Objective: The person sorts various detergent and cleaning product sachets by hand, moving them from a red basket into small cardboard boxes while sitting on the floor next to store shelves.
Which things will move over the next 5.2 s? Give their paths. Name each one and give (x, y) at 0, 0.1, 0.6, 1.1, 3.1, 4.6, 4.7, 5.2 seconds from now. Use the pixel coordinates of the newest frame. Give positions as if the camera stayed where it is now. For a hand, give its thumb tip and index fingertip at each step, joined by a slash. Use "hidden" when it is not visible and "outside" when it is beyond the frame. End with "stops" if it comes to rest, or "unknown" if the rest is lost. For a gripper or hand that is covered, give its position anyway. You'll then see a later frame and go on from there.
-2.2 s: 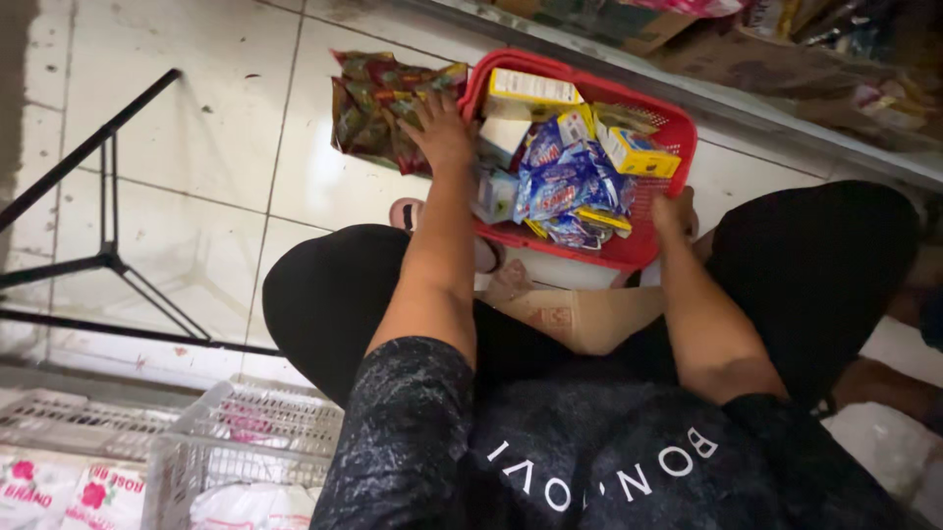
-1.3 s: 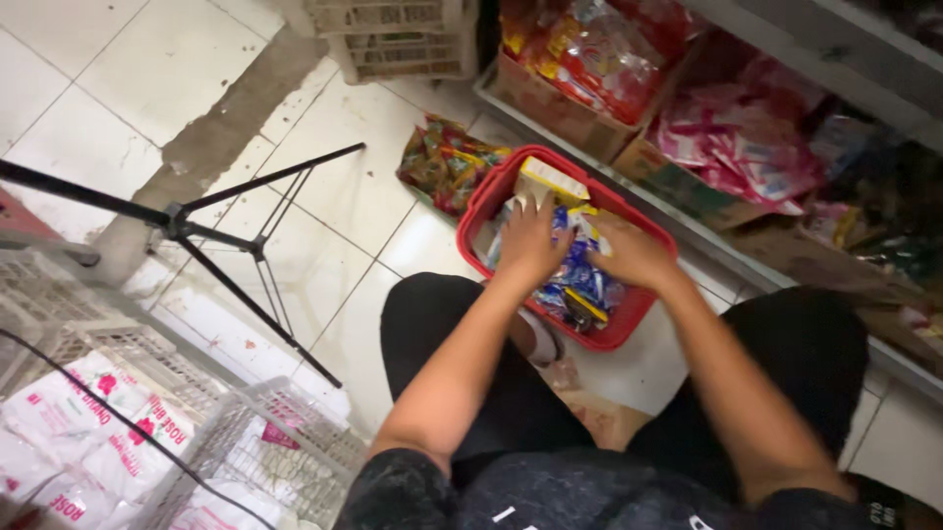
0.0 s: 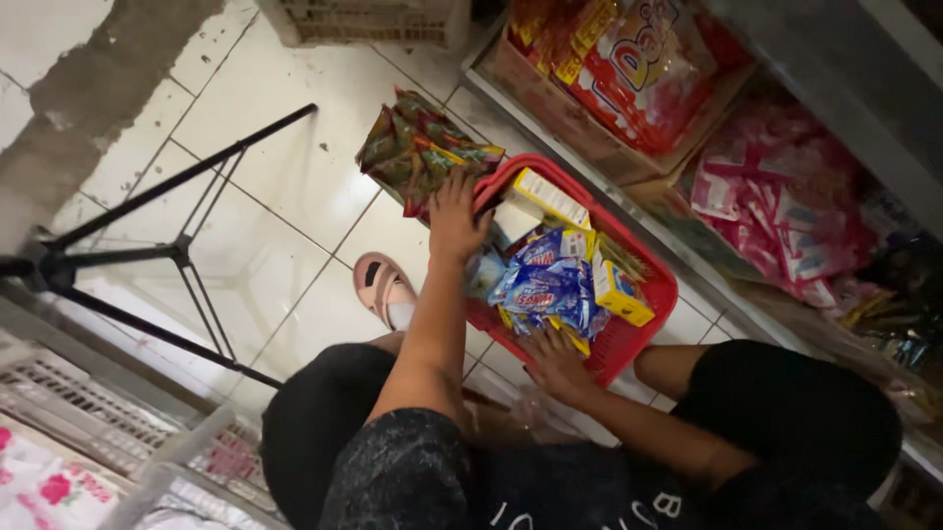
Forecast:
brown paper sheet: hidden hidden hidden hidden outside (629, 149) (625, 160) (631, 139)
gold-brown packet: hidden hidden hidden hidden outside (695, 128) (695, 137) (701, 127)
left hand: (491, 214)/(471, 176) (487, 207)/(473, 173) (510, 212)/(481, 174) (538, 244)/(506, 174) (313, 2)/outside (389, 181)/(353, 136) (388, 181)/(353, 138) (428, 209)/(401, 203)
right hand: (528, 369)/(521, 337) (526, 364)/(521, 331) (534, 345)/(534, 311) (555, 306)/(567, 259) outside (675, 192)/(666, 176) (655, 205)/(650, 191) (527, 287)/(525, 262)

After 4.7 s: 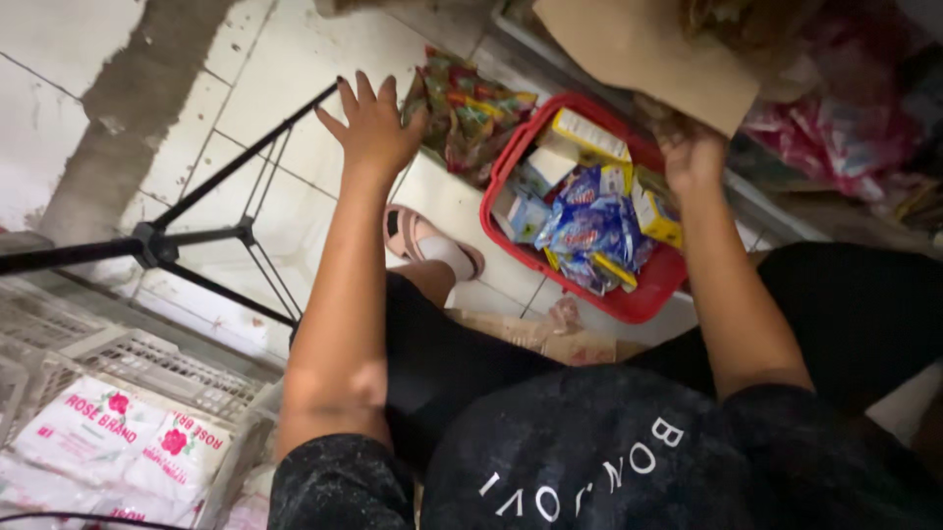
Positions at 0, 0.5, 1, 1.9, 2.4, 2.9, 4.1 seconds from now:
brown paper sheet: (656, 52) (659, 28) stops
gold-brown packet: (729, 15) (738, 4) outside stops
left hand: (426, 113)/(389, 78) (465, 153)/(440, 153) (475, 169)/(437, 167) (489, 165)/(453, 158) (503, 158)/(465, 149) (493, 170)/(457, 162) (484, 164)/(443, 166)
right hand: (696, 108)/(689, 95) (571, 215)/(566, 191) (490, 107)/(491, 74) (533, 187)/(514, 155) (527, 174)/(517, 149) (507, 127)/(508, 81) (499, 131)/(498, 131)

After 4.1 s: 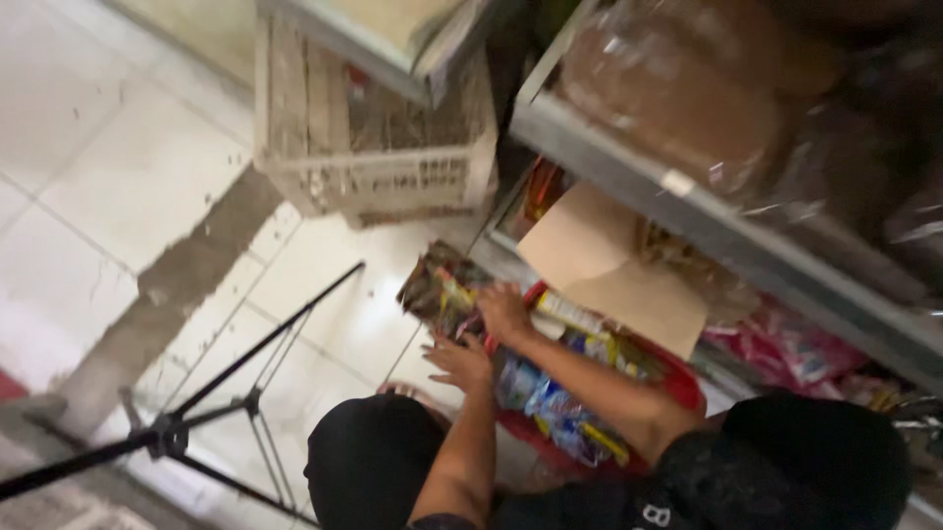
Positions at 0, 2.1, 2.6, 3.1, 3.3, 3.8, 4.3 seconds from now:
bunch of pink and green Rinso pouches: hidden hidden hidden hidden hidden (461, 336) (448, 355)
left hand: (466, 333)/(429, 333) (444, 250)/(439, 225) (400, 281)/(394, 260) (416, 296)/(394, 276) (426, 262)/(413, 253) (468, 334)/(455, 311) (462, 372)/(456, 338)

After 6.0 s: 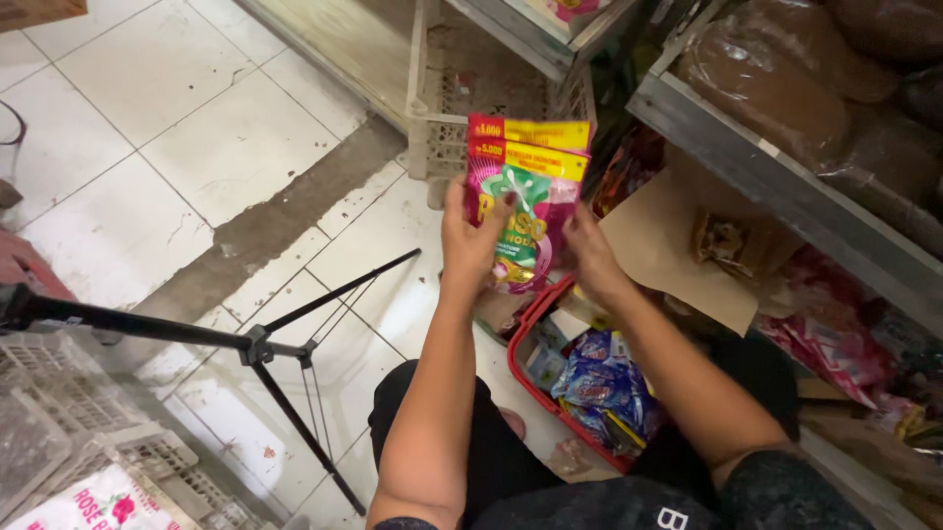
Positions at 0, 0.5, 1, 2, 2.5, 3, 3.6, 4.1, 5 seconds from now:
pink and green Rinso pouch: (530, 135) (549, 121) outside outside outside outside outside hidden hidden
bunch of pink and green Rinso pouches: (522, 213) (532, 182) (513, 180) (695, 327) (621, 168) outside outside outside outside
left hand: (505, 198)/(483, 173) (505, 171)/(517, 163) (484, 164)/(497, 157) (630, 262)/(633, 248) (583, 124)/(559, 101) outside outside (575, 10)/outside (576, 20)/outside
right hand: (558, 226)/(552, 200) (567, 125)/(569, 131) outside (680, 365)/(744, 319) (574, 214)/(646, 158) (507, 46)/(578, 5) (537, 64)/outside (575, 8)/outside outside

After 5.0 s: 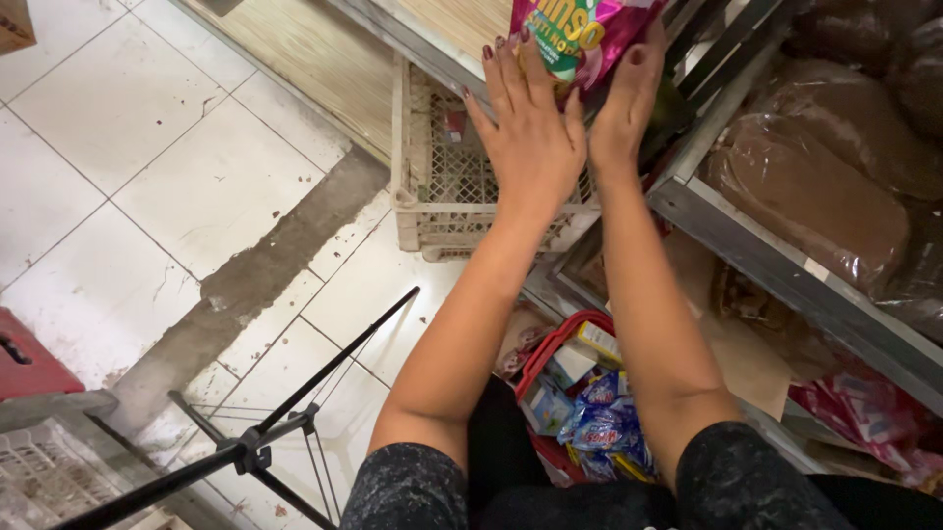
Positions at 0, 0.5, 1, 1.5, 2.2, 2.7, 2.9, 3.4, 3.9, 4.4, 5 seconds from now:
bunch of pink and green Rinso pouches: (582, 32) (575, 40) (561, 79) (561, 79) hidden hidden hidden hidden hidden hidden hidden
bunch of pink and green Rinso pouches: hidden hidden hidden (477, 326) (477, 326) (477, 326) (477, 326) (476, 288) (504, 317) (522, 346) (470, 285)
pink and green Rinso pouch: hidden hidden hidden hidden hidden hidden hidden hidden hidden (447, 311) (510, 376)
left hand: (581, 96)/(522, 39) (579, 86)/(513, 29) (552, 317)/(524, 279) (561, 410)/(537, 359) (541, 396)/(540, 359) (500, 370)/(479, 328) (510, 346)/(483, 310) (532, 348)/(518, 318) (535, 334)/(527, 292) (555, 359)/(554, 360) (451, 319)/(457, 304)
right hand: (627, 58)/(647, 11) (608, 53)/(638, 8) (555, 321)/(565, 278) (566, 416)/(569, 376) (561, 424)/(558, 384) (536, 370)/(525, 342) (528, 349)/(517, 325) (498, 293)/(506, 273) (547, 329)/(547, 325) (571, 342)/(565, 342) (479, 339)/(471, 331)

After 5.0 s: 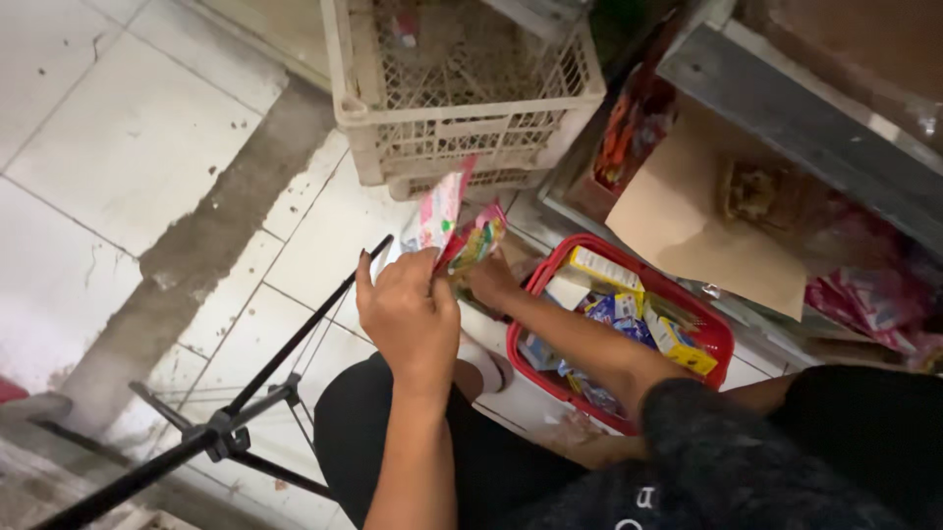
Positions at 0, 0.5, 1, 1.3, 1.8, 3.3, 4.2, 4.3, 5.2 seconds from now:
bunch of pink and green Rinso pouches: (454, 228) (576, 303) (639, 373) (623, 377) (625, 401) (600, 361) (565, 352) (563, 350) (513, 361)
pink and green Rinso pouch: (511, 332) (661, 465) (674, 472) (670, 454) hidden (700, 429) (719, 460) (719, 464) (607, 418)
left hand: (433, 273)/(439, 254) (552, 296)/(545, 293) (612, 339)/(603, 332) (606, 334)/(606, 322) (614, 341)/(621, 326) (564, 313)/(569, 301) (542, 299)/(549, 275) (541, 304)/(550, 275) (507, 305)/(516, 293)
right hand: (464, 280)/(454, 272) (655, 394)/(642, 392) (658, 381)/(651, 375) (642, 360)/(637, 354) (647, 362)/(645, 359) (676, 326)/(668, 327) (700, 360)/(687, 360) (695, 361)/(682, 362) (573, 425)/(603, 346)

